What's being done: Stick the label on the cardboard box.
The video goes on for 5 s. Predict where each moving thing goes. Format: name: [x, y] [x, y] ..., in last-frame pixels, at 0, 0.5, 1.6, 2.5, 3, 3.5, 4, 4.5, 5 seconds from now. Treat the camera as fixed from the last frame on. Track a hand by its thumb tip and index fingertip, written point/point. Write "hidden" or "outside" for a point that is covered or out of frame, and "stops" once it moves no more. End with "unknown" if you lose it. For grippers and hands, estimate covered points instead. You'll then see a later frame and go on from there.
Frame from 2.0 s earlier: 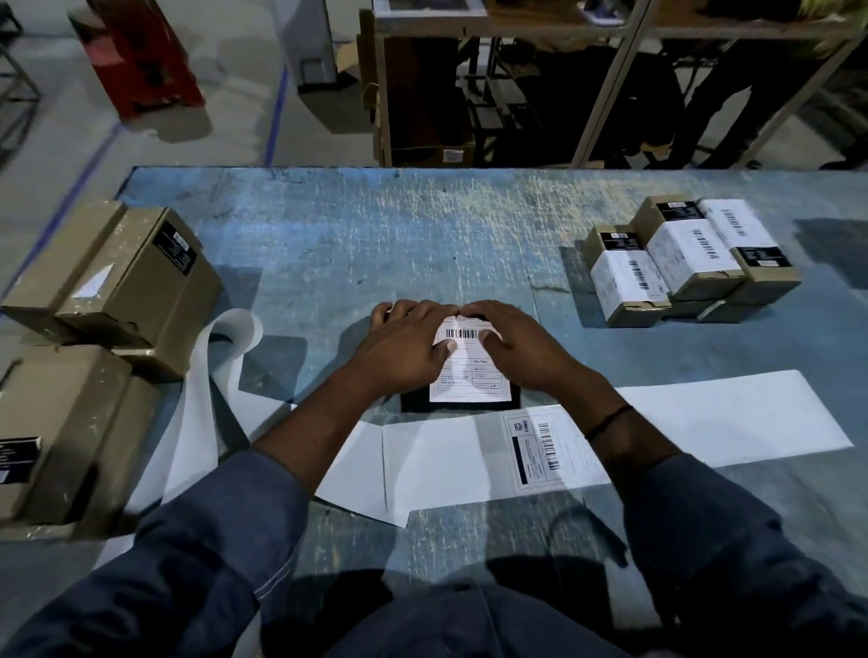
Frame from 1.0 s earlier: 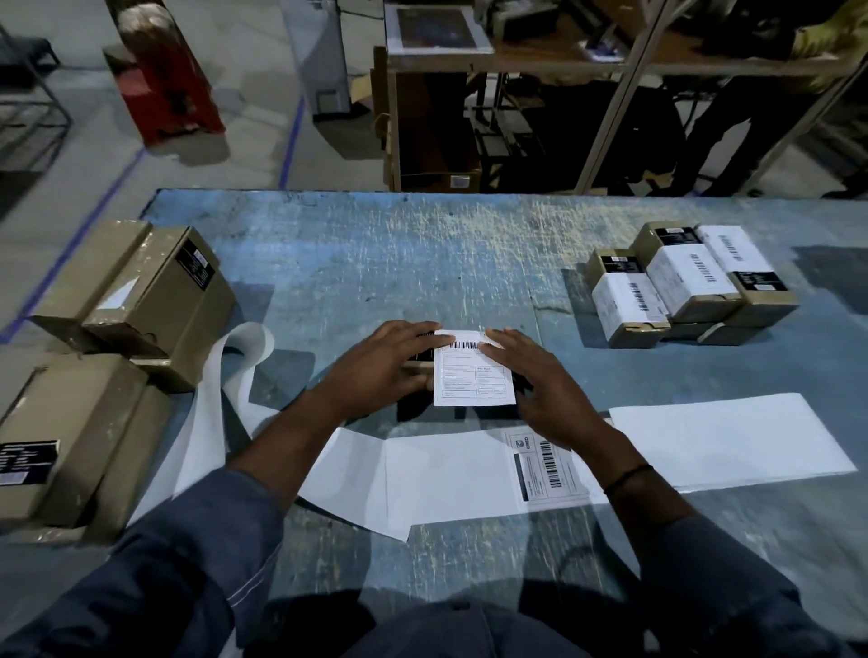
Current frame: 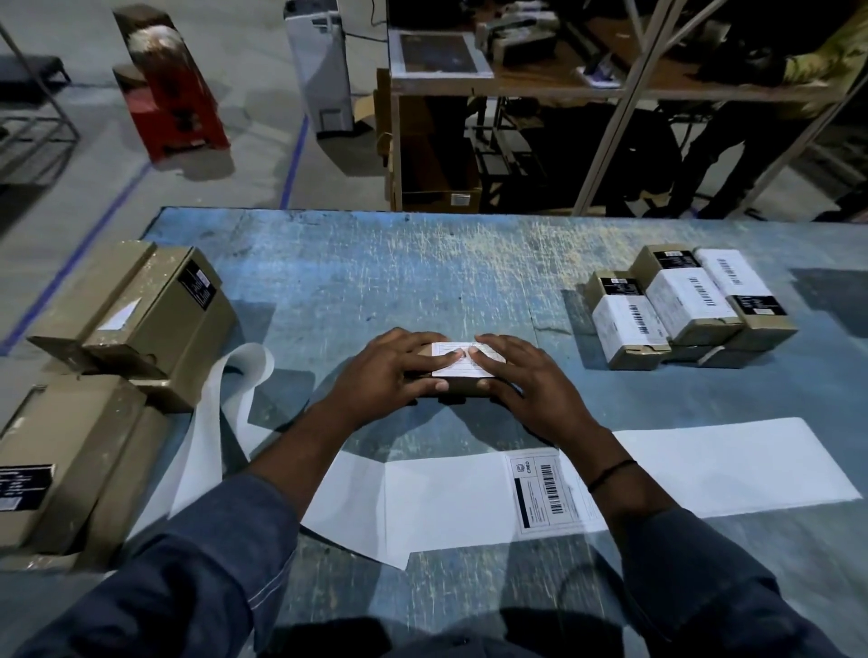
left hand: [447, 381]/[453, 357] [472, 367]/[454, 350] [429, 374]/[433, 337] [441, 389]/[428, 371] [433, 381]/[429, 368] [432, 375]/[430, 366] [437, 377]/[443, 339] [437, 382]/[446, 340] [443, 385]/[446, 345]
right hand: [485, 377]/[473, 349] [475, 362]/[475, 349] [514, 371]/[500, 332] [476, 384]/[483, 350] [451, 385]/[484, 356] [503, 394]/[493, 352] [473, 386]/[477, 354] [440, 382]/[466, 368] [467, 379]/[473, 368]

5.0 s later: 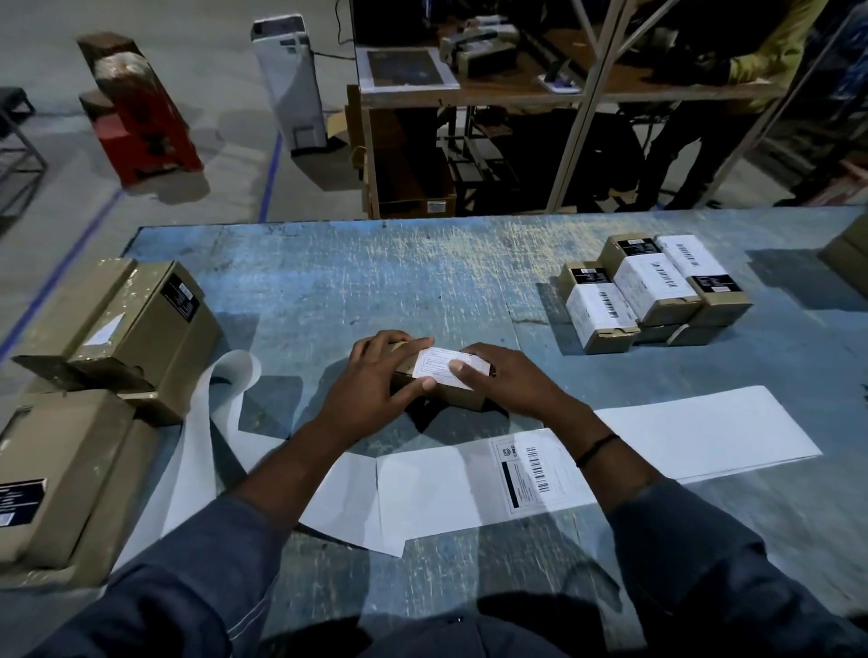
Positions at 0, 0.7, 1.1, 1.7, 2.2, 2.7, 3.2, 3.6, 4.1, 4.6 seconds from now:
small cardboard box with black sticker: [442, 374] [435, 376] [444, 378] [444, 378] [460, 361] [595, 279] [605, 278] stops
white barcode shipping label: [449, 368] [453, 378] [455, 382] [456, 382] [472, 371] [596, 289] [606, 285] [604, 285] [611, 289] [611, 289]
left hand: [428, 377]/[428, 338] [383, 412]/[412, 346] [425, 407]/[422, 347] [424, 388]/[429, 354] [426, 336]/[422, 338] [439, 353]/[437, 361] [506, 338]/[504, 346] [500, 337]/[494, 345] [271, 369]/[273, 381] [106, 374]/[53, 365]
right hand: [450, 368]/[455, 359] [455, 418]/[465, 349] [452, 412]/[471, 348] [452, 412]/[470, 347] [465, 400]/[485, 340] [583, 309]/[623, 278] [594, 302]/[632, 287] [576, 317]/[610, 292] [360, 370]/[367, 343] [139, 307]/[168, 261]

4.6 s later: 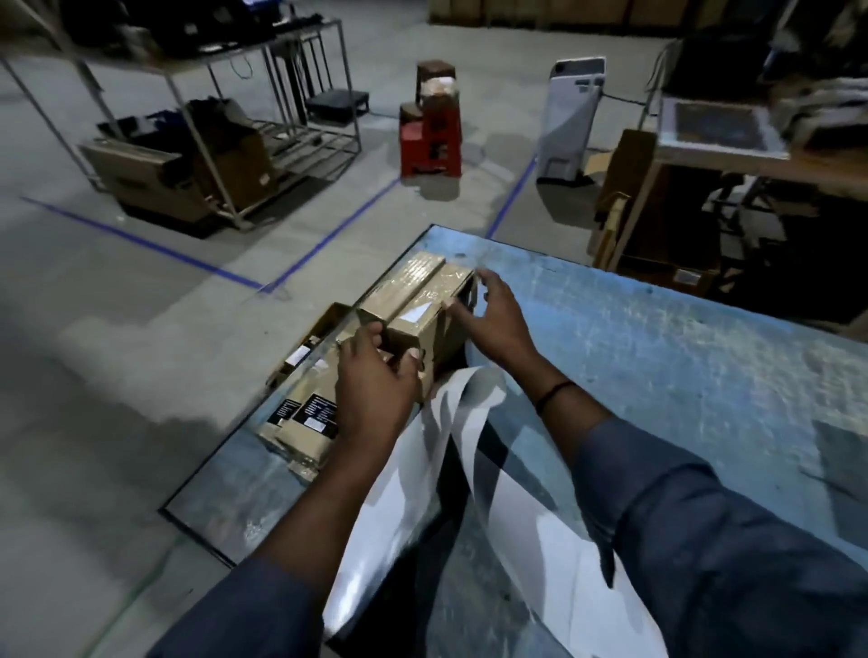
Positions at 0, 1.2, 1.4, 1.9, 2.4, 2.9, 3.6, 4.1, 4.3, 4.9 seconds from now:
small cardboard box with black sticker: [431, 312] [680, 478] [687, 471] [698, 468] [712, 474] stops
white barcode shipping label: outside outside outside outside outside outside [648, 619] [655, 613] [654, 614] [668, 619]
long white label backing strip: [542, 556] [542, 556] [542, 556] [542, 556] [542, 556] [589, 577] [569, 596] [597, 625] [604, 631] [644, 630]
left hand: [413, 352]/[384, 329] [654, 507]/[660, 500] [635, 459]/[660, 422] [650, 466]/[661, 439] [683, 554]/[683, 521] [631, 595]/[626, 545] [649, 583]/[645, 581] [649, 587]/[657, 592] [650, 590]/[649, 598] [605, 544]/[604, 553]
right hand: [445, 304]/[474, 272] [654, 479]/[677, 409] [668, 496]/[731, 436] [731, 514]/[736, 445] [755, 580]/[776, 532] [704, 645]/[723, 605] [627, 611]/[669, 622] [650, 613]/[674, 621] [647, 618]/[668, 624] [700, 621]/[716, 655]

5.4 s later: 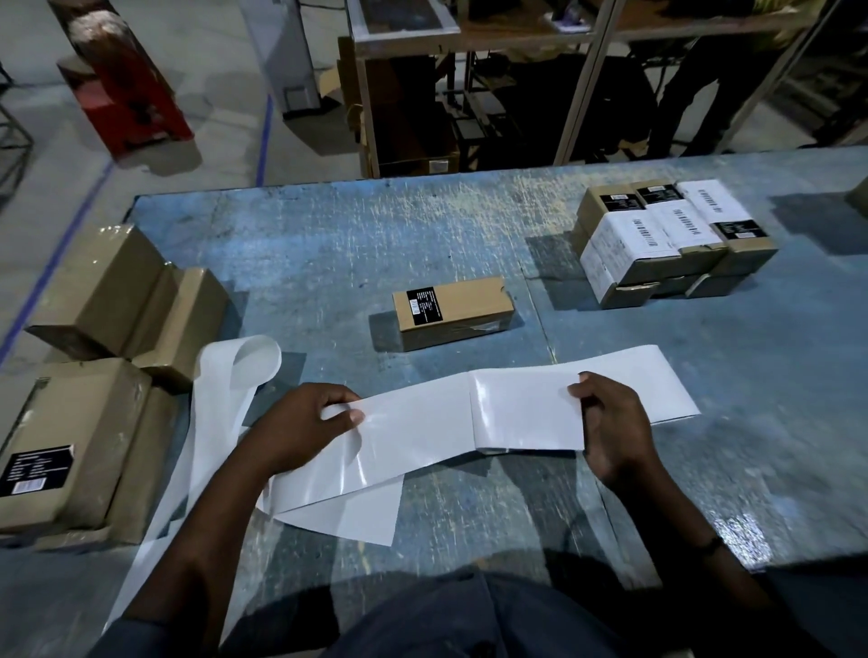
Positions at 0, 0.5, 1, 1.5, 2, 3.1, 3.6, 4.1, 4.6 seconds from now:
white barcode shipping label: [529, 410] [597, 375] [492, 397] [471, 402] [515, 319] [472, 297] stops
long white label backing strip: [393, 437] [407, 423] stops
left hand: [360, 410]/[362, 417] [343, 403]/[343, 369] [498, 422]/[494, 363] [463, 408]/[465, 377] [429, 325]/[427, 323] [432, 299]/[421, 294] stops
right hand: [566, 388]/[583, 391] [616, 358]/[631, 356] [510, 363]/[515, 351] [506, 379]/[509, 381] [545, 312]/[541, 314] [495, 286]/[497, 285] [489, 289]/[499, 294] stops

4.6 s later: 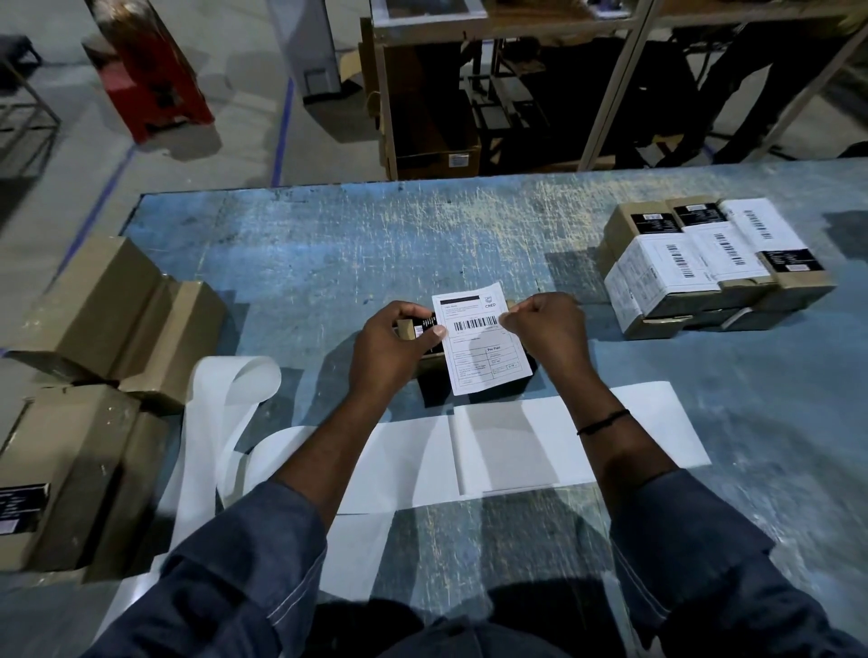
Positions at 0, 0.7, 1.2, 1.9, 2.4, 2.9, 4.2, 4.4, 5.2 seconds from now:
white barcode shipping label: [481, 338] [480, 354] [482, 349] [482, 343] [467, 313] [470, 336] stops
left hand: [440, 330]/[426, 319] [449, 344]/[467, 298] [441, 327]/[436, 318] [430, 361]/[440, 316] [451, 366]/[452, 317] [448, 363]/[451, 327] [458, 354]/[449, 328] [451, 358]/[450, 326] [418, 368]/[436, 341]
right hand: [505, 319]/[512, 324] [502, 332]/[480, 305] [500, 314]/[480, 313] [504, 363]/[497, 305] [490, 359]/[478, 317] [493, 360]/[479, 323] [486, 353]/[475, 325] [499, 355]/[482, 322] [515, 355]/[511, 331]

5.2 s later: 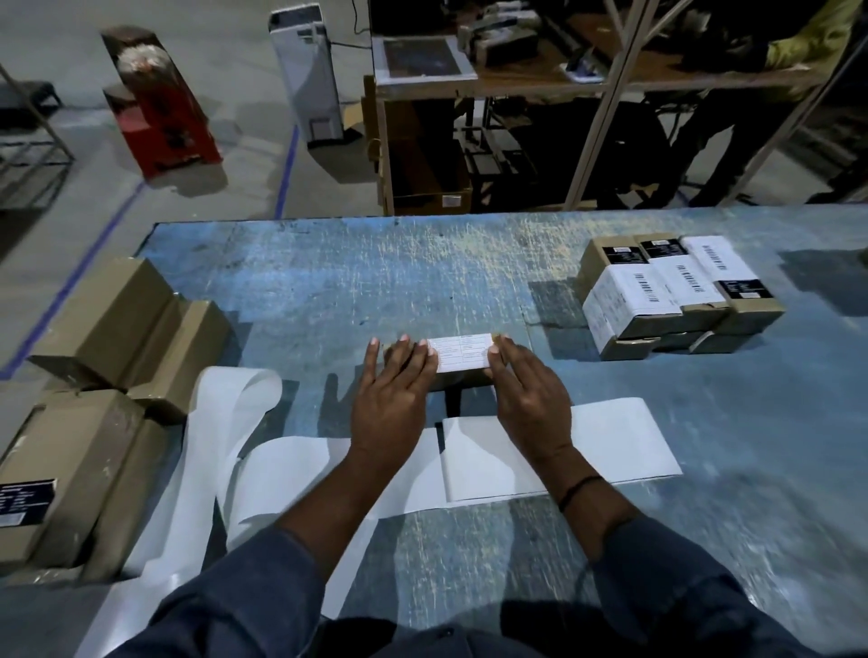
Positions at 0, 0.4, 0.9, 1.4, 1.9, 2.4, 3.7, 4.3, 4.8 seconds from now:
small cardboard box with black sticker: [448, 362] [445, 361] [450, 374] [443, 375] [452, 351] [460, 341] [764, 248] [767, 262] [767, 262]
white barcode shipping label: [460, 353] [460, 352] [464, 371] [457, 371] [462, 358] [465, 349] [763, 255] [768, 262] [768, 262]
long white label backing strip: [404, 482] [404, 482] [404, 482] [404, 482] [404, 482] [404, 482] [404, 482] [404, 482] [435, 472]
left hand: [411, 381]/[427, 356] [420, 363]/[391, 335] [436, 401]/[420, 346] [428, 394]/[429, 381] [418, 391]/[416, 363] [436, 374]/[438, 341] [723, 294]/[721, 265] [607, 335]/[602, 306] [444, 457]/[440, 431]
right hand: [500, 371]/[496, 348] [480, 370]/[487, 344] [491, 394]/[497, 334] [479, 395]/[482, 344] [453, 389]/[489, 331] [454, 373]/[470, 335] [749, 272]/[779, 247] [663, 338]/[674, 302] [492, 457]/[486, 423]

